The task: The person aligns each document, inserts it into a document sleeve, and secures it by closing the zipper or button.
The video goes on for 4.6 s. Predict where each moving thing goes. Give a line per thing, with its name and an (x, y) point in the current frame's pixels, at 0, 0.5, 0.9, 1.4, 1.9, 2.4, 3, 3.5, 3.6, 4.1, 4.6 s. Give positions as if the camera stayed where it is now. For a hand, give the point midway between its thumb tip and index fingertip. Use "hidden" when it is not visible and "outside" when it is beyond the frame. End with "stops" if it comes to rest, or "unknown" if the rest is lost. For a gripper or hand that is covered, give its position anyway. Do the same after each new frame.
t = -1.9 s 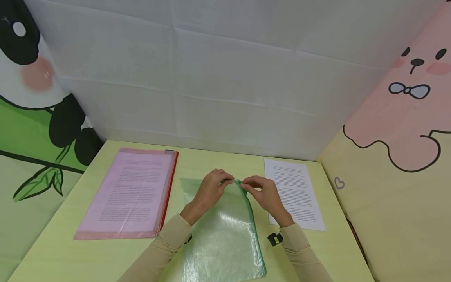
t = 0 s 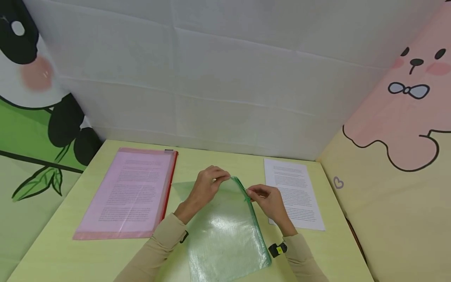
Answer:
green translucent zipper sleeve: (221, 226) (222, 225) (223, 221) (224, 218) (224, 215) (225, 213) (226, 213) (225, 212) stops
left hand: (223, 178) (222, 177) (217, 172) (212, 168) (207, 164) (205, 163) (205, 164) (202, 162) (200, 160) (195, 159) (197, 162)
right hand: (241, 192) (244, 196) (247, 199) (251, 204) (256, 208) (260, 211) (262, 212) (263, 213) (264, 214) (270, 219) (271, 221)

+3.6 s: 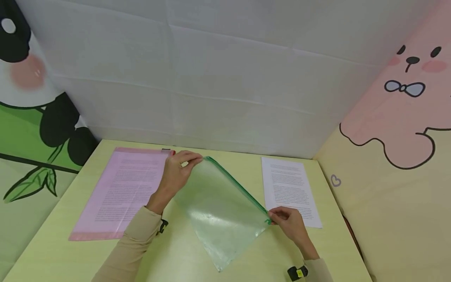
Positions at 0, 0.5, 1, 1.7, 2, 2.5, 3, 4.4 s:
green translucent zipper sleeve: (219, 210) (218, 209) (219, 211) (219, 218) (219, 219) (219, 219) (218, 216) (220, 213)
left hand: (196, 160) (192, 159) (194, 162) (201, 167) (202, 168) (203, 169) (203, 166) (199, 195)
right hand: (262, 214) (267, 218) (269, 220) (263, 215) (255, 204) (238, 193) (237, 194) (244, 200)

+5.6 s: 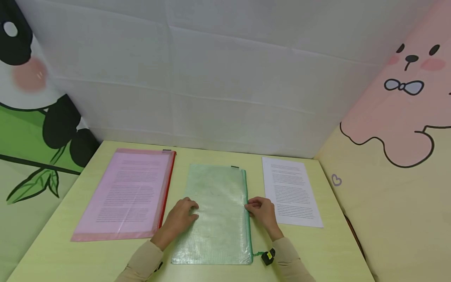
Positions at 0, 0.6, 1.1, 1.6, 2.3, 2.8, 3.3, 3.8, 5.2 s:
left hand: (193, 213) (190, 214) (200, 206) (213, 202) (231, 196) (240, 195) (248, 195) (252, 193) (261, 199)
right hand: (240, 204) (238, 205) (246, 199) (256, 196) (272, 193) (282, 195) (292, 196) (299, 198) (306, 201)

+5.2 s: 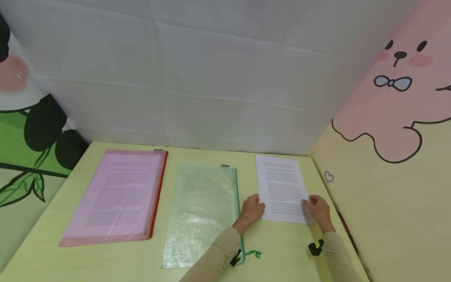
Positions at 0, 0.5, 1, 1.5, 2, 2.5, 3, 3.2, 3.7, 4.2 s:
right hand: (300, 199) (302, 200) (302, 199) (302, 198) (303, 199) (303, 200) (303, 200) (304, 201) (304, 205) (303, 207)

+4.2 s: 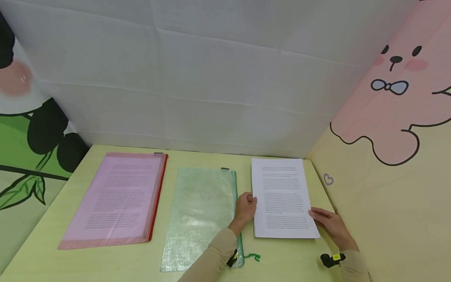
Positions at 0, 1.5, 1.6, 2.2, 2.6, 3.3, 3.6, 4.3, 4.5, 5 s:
white printed document: (282, 197) (290, 191) (292, 191) (297, 188) (300, 192) (298, 192) (297, 194) (293, 194) (291, 194) (287, 198)
left hand: (249, 195) (262, 193) (262, 193) (262, 193) (259, 196) (259, 196) (259, 195) (255, 193) (254, 192) (250, 194)
right hand: (302, 210) (304, 203) (305, 201) (311, 200) (313, 203) (314, 204) (314, 203) (312, 202) (311, 202) (306, 204)

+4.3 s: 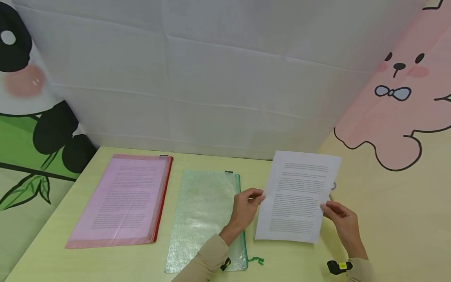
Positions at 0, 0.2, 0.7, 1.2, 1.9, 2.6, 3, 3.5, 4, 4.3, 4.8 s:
white printed document: (297, 197) (294, 197) (291, 201) (289, 205) (291, 210) (285, 210) (284, 210) (285, 209) (283, 208) (283, 205) (279, 203)
left hand: (259, 195) (257, 195) (254, 196) (251, 199) (239, 214) (232, 214) (231, 213) (232, 212) (229, 212) (227, 212) (226, 210)
right hand: (315, 205) (314, 206) (309, 208) (307, 209) (310, 214) (303, 213) (303, 213) (304, 212) (303, 211) (302, 209) (299, 208)

